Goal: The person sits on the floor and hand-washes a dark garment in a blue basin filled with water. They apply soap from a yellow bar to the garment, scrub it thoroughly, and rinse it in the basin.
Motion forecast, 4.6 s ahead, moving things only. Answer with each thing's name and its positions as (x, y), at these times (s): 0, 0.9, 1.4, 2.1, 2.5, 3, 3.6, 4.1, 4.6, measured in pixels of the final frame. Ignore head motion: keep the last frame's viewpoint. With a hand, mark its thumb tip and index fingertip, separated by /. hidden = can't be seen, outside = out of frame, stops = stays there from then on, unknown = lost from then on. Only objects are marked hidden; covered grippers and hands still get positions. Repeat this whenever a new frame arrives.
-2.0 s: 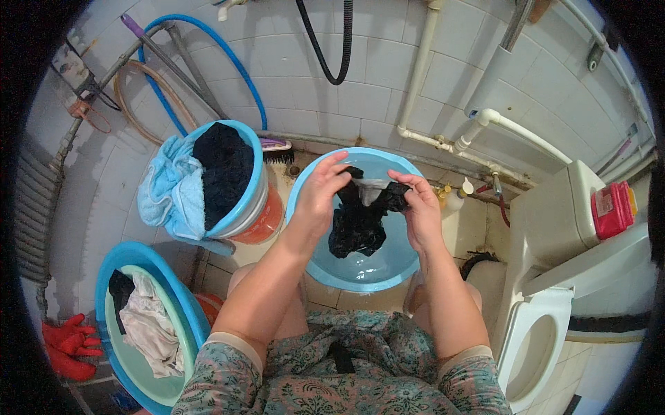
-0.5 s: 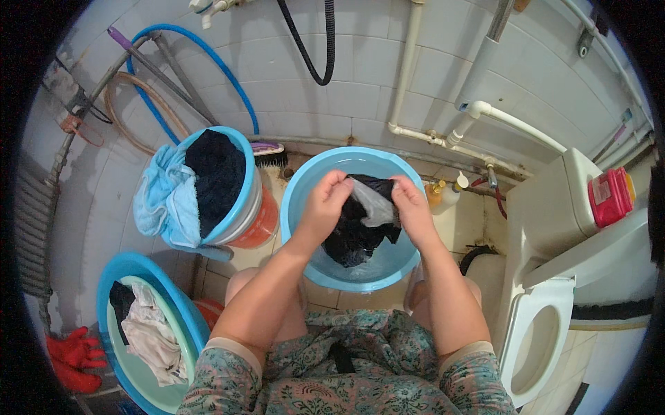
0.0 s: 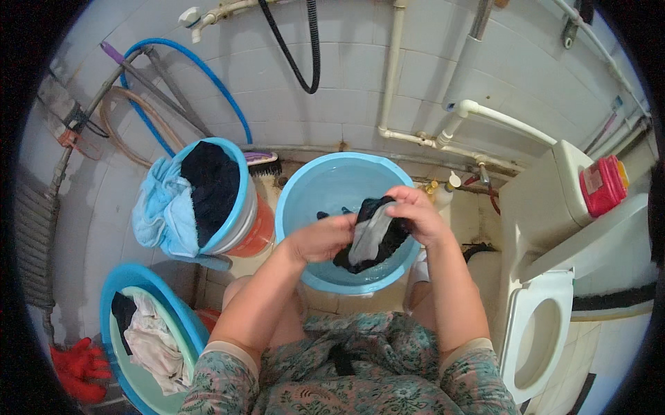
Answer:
black underwear with grey lining: (372, 234) (360, 225) (365, 231) (358, 230) (365, 222) (355, 254) (368, 246) (339, 222) (334, 221)
yellow soap bar: (621, 173) (621, 173) (629, 156) (638, 130) (418, 159) (347, 211) (393, 183) (386, 225) (363, 254)
left hand: (362, 231)/(377, 226) (345, 195)/(362, 185) (352, 194)/(365, 184) (345, 192)/(359, 179) (346, 191)/(375, 180) (330, 199)/(361, 186) (377, 223)/(381, 203) (325, 187)/(329, 180) (334, 196)/(340, 188)
right hand: (389, 208)/(383, 200) (526, 161)/(526, 154) (615, 166)/(618, 163) unknown

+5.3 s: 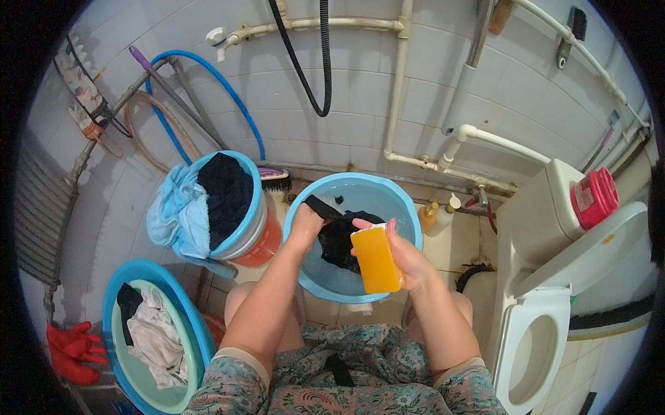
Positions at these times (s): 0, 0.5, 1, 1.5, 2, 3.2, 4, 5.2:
black underwear with grey lining: (338, 237) (356, 238) (342, 216) (366, 219) (357, 260) (354, 218) (351, 228) (366, 260)
yellow soap bar: (376, 259) (404, 250) (352, 286) (340, 252) (363, 208) (369, 268) (359, 292) (373, 203)
left hand: (329, 206)/(335, 205) (337, 218)/(336, 217) (335, 195)/(358, 193) (347, 220)/(371, 213) (345, 222)/(375, 218) (327, 190)/(350, 186) (317, 199)/(337, 198) (352, 212)/(387, 209)
right hand: (395, 217)/(356, 224) (433, 207)/(386, 209) (366, 242)/(326, 250) (317, 275)/(327, 228) (346, 214)/(373, 185) (365, 234)/(349, 230) (369, 253)/(328, 259) (358, 210)/(384, 171)

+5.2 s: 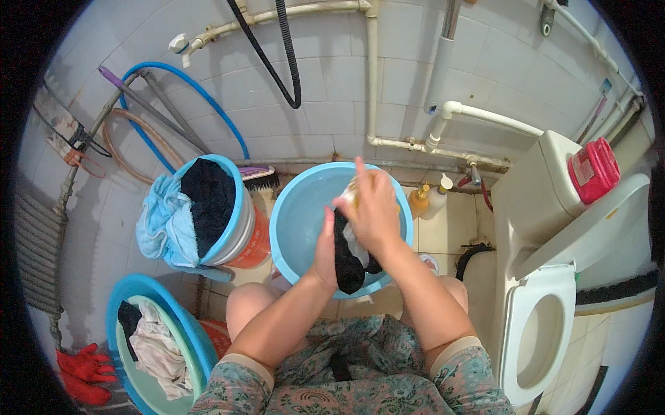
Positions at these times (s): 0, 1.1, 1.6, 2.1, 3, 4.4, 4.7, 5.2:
black underwear with grey lining: (351, 254) (357, 238) (353, 250) (356, 259) (351, 231) (329, 246) (332, 245) (342, 255)
yellow soap bar: (352, 194) (385, 196) (350, 199) (345, 213) (603, 113) (608, 155) stops
left hand: (332, 205)/(369, 198) (342, 210)/(365, 205) (352, 222)/(367, 211) (347, 225)/(361, 216) (327, 205)/(349, 197) (327, 213)/(345, 216) (332, 198)/(344, 207) (340, 209)/(359, 215)
right hand: (337, 203)/(361, 158) (401, 171)/(397, 149) (331, 211)/(354, 165) (335, 218)/(348, 177) (600, 88)/(609, 79) (348, 234)/(342, 221) (344, 215)/(348, 223) (339, 217)/(352, 223)

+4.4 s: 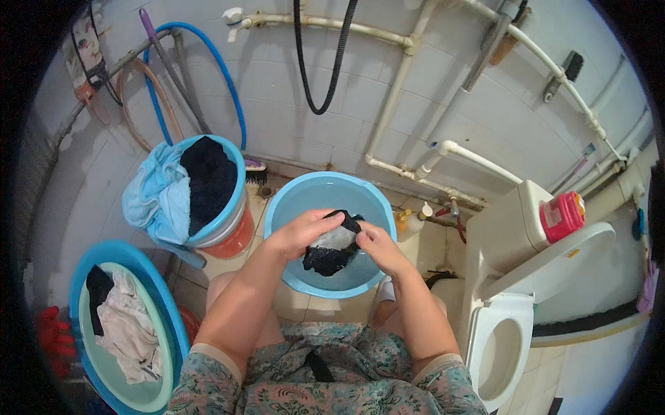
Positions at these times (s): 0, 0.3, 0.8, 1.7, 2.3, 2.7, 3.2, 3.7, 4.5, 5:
black underwear with grey lining: (332, 245) (332, 245) (338, 256) (358, 252) (352, 246) (357, 252) (348, 243) (353, 254) (352, 251) (350, 263)
left hand: (340, 214)/(352, 220) (338, 203)/(346, 214) (345, 215)/(360, 223) (361, 219)/(378, 234) (353, 217)/(358, 216) (358, 237)/(359, 227) (344, 210)/(354, 219) (353, 221)/(370, 229) (336, 205)/(354, 211) (341, 220)/(356, 228)
right hand: (353, 237)/(345, 226) (351, 220)/(351, 228) (341, 221)/(350, 229) (369, 210)/(375, 224) (375, 220)/(369, 211) (372, 234)/(371, 215) (350, 232)/(354, 238) (354, 217)/(363, 228) (365, 228)/(355, 228) (345, 217)/(347, 227)

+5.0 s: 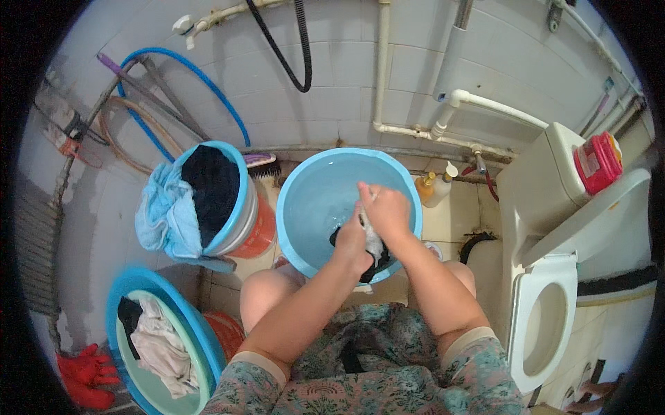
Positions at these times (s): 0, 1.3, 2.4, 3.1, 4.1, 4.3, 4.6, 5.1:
black underwear with grey lining: (371, 245) (384, 234) (372, 235) (370, 233) (365, 234) (366, 234) (352, 233) (371, 219)
left hand: (353, 200)/(372, 204) (352, 200)/(370, 206) (352, 195)/(372, 205) (349, 195)/(374, 208) (364, 222)/(364, 204) (365, 222)/(370, 210) (335, 190)/(350, 199) (340, 205)/(362, 207)
right hand: (356, 196)/(361, 206) (340, 211)/(349, 217) (380, 184)/(378, 201) (382, 182)/(381, 193) (370, 207)/(368, 203) (377, 196)/(378, 198) (357, 215)/(364, 217) (343, 221)/(345, 220)

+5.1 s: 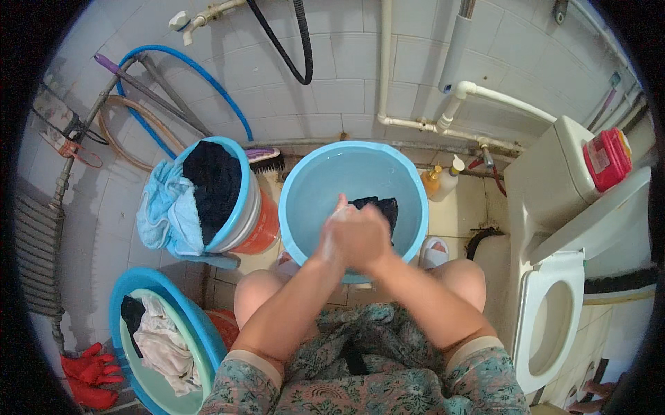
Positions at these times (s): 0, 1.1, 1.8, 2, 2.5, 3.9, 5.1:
black underwear with grey lining: (378, 216) (379, 249) (378, 219) (372, 242) (379, 218) (360, 232) (363, 232)
left hand: (346, 201)/(368, 203) (351, 201)/(370, 203) (340, 195)/(360, 197) (364, 209)/(384, 209) (358, 210)/(373, 210) (342, 186)/(361, 191) (349, 194)/(357, 194)
right hand: (349, 218)/(351, 217) (349, 213)/(358, 222) (338, 221)/(353, 229) (360, 200)/(370, 211) (340, 228)/(348, 233) (352, 209)/(363, 206) (364, 212)/(357, 195)

